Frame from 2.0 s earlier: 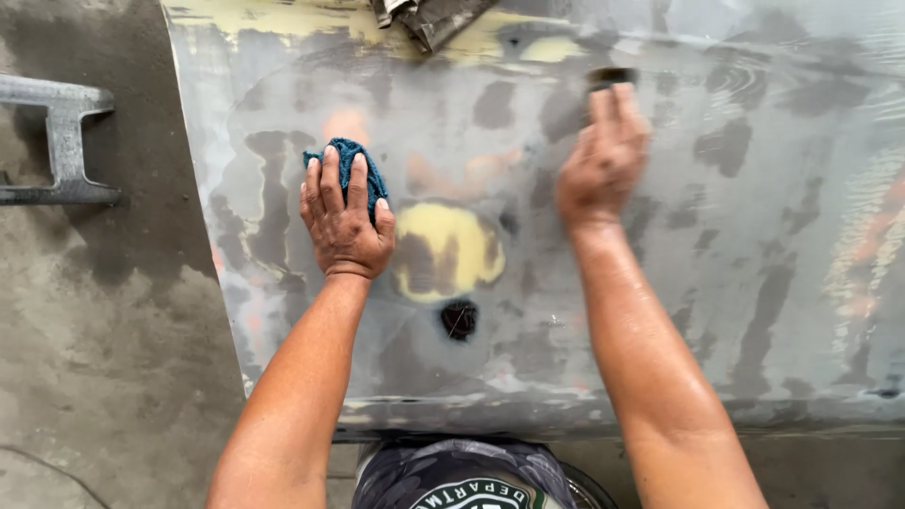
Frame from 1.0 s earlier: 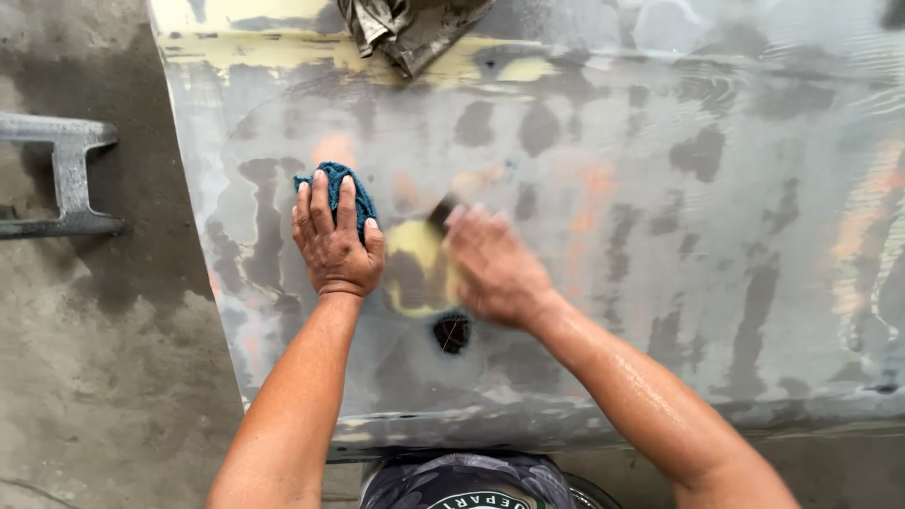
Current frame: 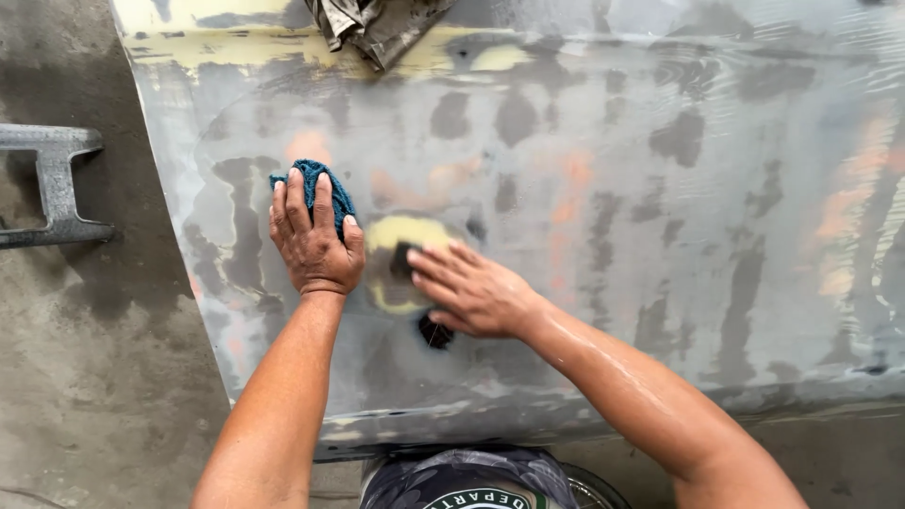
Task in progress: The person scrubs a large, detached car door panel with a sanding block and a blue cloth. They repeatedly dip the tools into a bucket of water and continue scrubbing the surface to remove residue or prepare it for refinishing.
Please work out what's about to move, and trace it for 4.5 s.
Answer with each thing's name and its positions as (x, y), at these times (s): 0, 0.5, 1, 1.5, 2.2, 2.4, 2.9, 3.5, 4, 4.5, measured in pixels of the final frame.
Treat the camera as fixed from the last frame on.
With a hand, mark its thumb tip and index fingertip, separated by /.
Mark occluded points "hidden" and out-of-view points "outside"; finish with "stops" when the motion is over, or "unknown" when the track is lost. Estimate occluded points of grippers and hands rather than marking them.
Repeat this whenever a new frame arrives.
dark sanding block: (416, 263) (448, 268) (438, 290) (451, 280) (584, 173) (488, 203) (569, 216) (481, 243) (534, 169) (560, 178)
right hand: (438, 293)/(423, 242) (482, 286)/(448, 271) (461, 337)/(443, 288) (469, 346)/(450, 288) (544, 226)/(572, 177) (457, 276)/(479, 219) (515, 272)/(557, 223) (467, 307)/(479, 258) (494, 235)/(527, 181) (521, 240)/(554, 185)

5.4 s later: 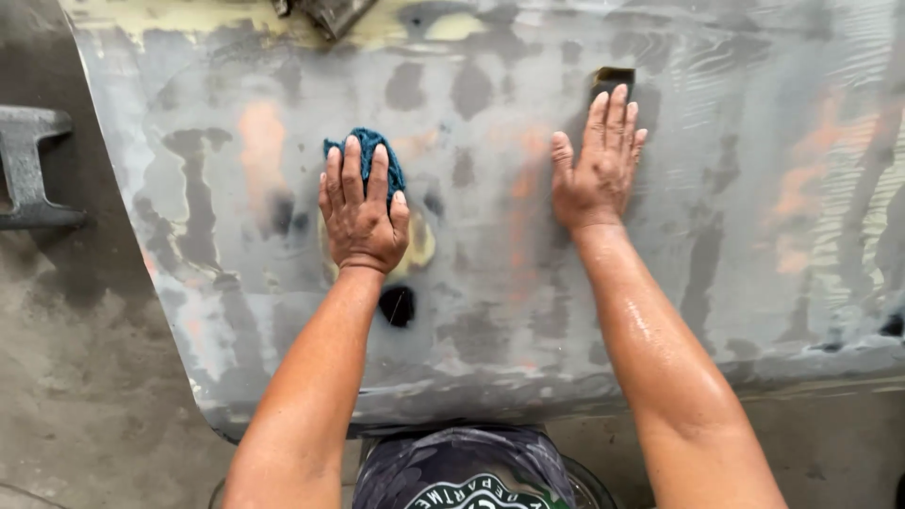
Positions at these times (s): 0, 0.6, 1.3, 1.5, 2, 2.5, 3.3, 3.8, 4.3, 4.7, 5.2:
blue cloth: (365, 163) (367, 163) (367, 163) (368, 162) (365, 160) (365, 157) (574, 105) (368, 123) (344, 232) (465, 348) (455, 374)
dark sanding block: (611, 93) (464, 284) (534, 168) (454, 293) (429, 270) (426, 255) (640, 169) (639, 171) (623, 170) (547, 290) (543, 371)
left hand: (398, 193)/(380, 144) (400, 198)/(380, 150) (402, 197)/(379, 148) (402, 195)/(379, 147) (400, 196)/(380, 149) (398, 195)/(381, 148) (587, 158)/(601, 106) (408, 151)/(386, 104) (385, 260)/(372, 219) (454, 385)/(483, 356) (446, 403)/(468, 378)
right hand: (542, 147)/(583, 97) (477, 303)/(473, 262) (525, 212)/(545, 167) (466, 326)/(450, 290) (444, 319)/(433, 267) (440, 310)/(427, 258) (608, 202)/(641, 169) (601, 201)/(639, 168) (601, 196)/(631, 165) (549, 318)/(551, 290) (553, 405)/(549, 374)

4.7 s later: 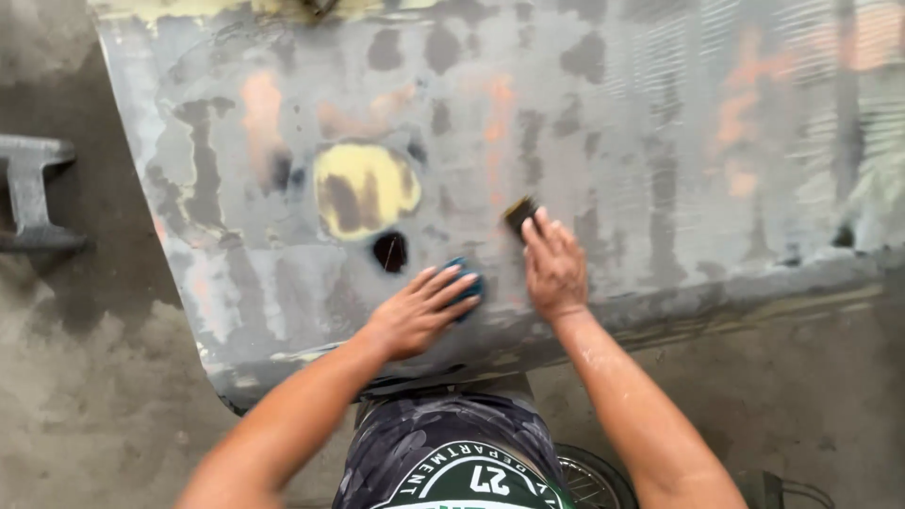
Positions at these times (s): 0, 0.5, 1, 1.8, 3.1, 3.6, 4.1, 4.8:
blue cloth: (457, 288) (449, 313) (672, 351) (829, 253) outside outside outside outside
dark sanding block: (525, 222) (530, 302) (696, 351) outside outside outside outside outside
left hand: (449, 324)/(474, 295) (443, 343)/(461, 316) (680, 360)/(687, 331) (830, 283)/(833, 244) outside outside outside outside
right hand: (530, 249)/(529, 220) (543, 335)/(535, 303) (709, 365)/(704, 337) outside outside outside outside outside

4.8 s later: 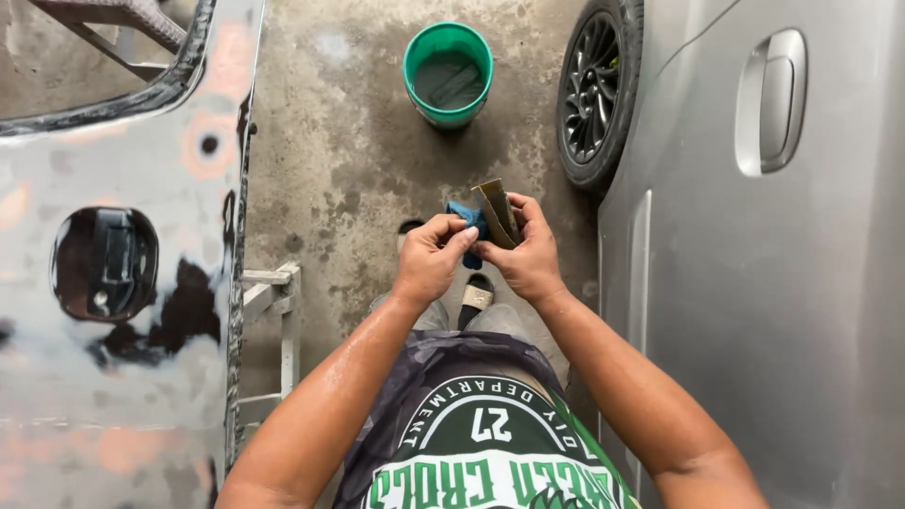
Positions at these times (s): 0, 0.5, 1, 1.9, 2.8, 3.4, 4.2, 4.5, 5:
blue cloth: (468, 226) (456, 74) (427, 4) (447, 67) (456, 88) (450, 37) outside outside outside
dark sanding block: (498, 213) (480, 75) (496, 5) (432, 85) (436, 93) (436, 55) outside outside (274, 55)
left hand: (470, 231)/(472, 233) (454, 86)/(452, 91) (434, 13)/(430, 20) (435, 83)/(437, 86) (438, 90)/(441, 97) (439, 57)/(444, 57) outside outside (282, 53)/(287, 67)
right hand: (471, 246)/(496, 200) (466, 95)/(479, 69) (487, 9)/(498, 2) (448, 78)/(450, 62) (456, 87)/(461, 86) (463, 36)/(463, 29) outside outside outside

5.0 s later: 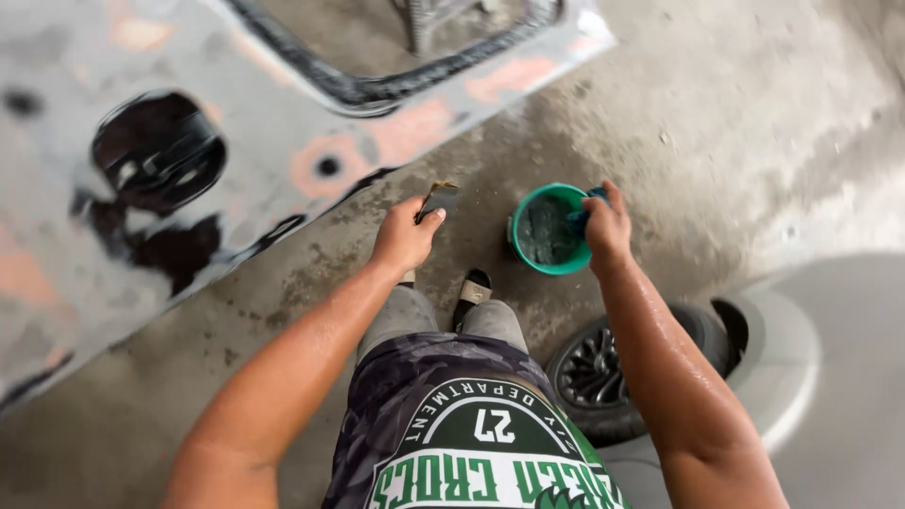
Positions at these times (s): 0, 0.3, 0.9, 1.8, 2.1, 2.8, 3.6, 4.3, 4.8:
blue cloth: (587, 209) (422, 169) (161, 224) (0, 154) outside (17, 199) (2, 140) (1, 148) outside
dark sanding block: (437, 202) (328, 247) (102, 325) (19, 323) outside outside outside outside outside
left hand: (442, 212)/(436, 215) (331, 240)/(337, 245) (100, 318)/(115, 315) (18, 321)/(17, 320) outside outside outside (28, 255)/(0, 216) (19, 282)/(1, 237)
right hand: (595, 199)/(606, 180) (434, 164)/(433, 133) (190, 217)/(168, 157) (18, 194)/outside outside (13, 235)/(17, 187) outside/(5, 128) outside outside

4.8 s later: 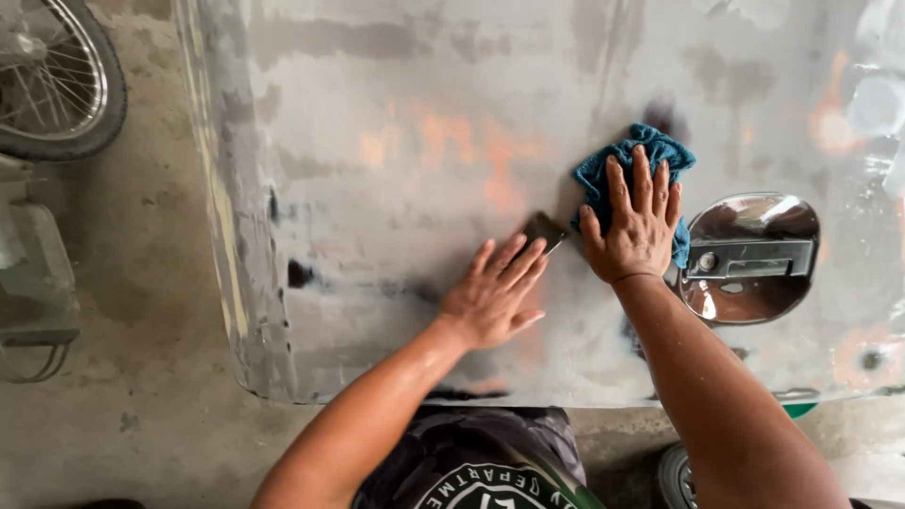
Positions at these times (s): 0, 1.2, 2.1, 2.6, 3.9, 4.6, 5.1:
blue cloth: (635, 184) (629, 184) (650, 180) stops
dark sanding block: (537, 239) (381, 162) (546, 123) (545, 213) (442, 193) (497, 158) (432, 220)
left hand: (539, 317)/(541, 258) (457, 214)/(420, 172) (589, 208)/(553, 133) (545, 304)/(543, 230) (496, 255)/(458, 202) (518, 238)/(511, 180) (464, 283)/(445, 232)
right hand: (584, 212)/(611, 159) (586, 213)/(609, 161) (604, 206)/(650, 159) (603, 207)/(644, 157) stops

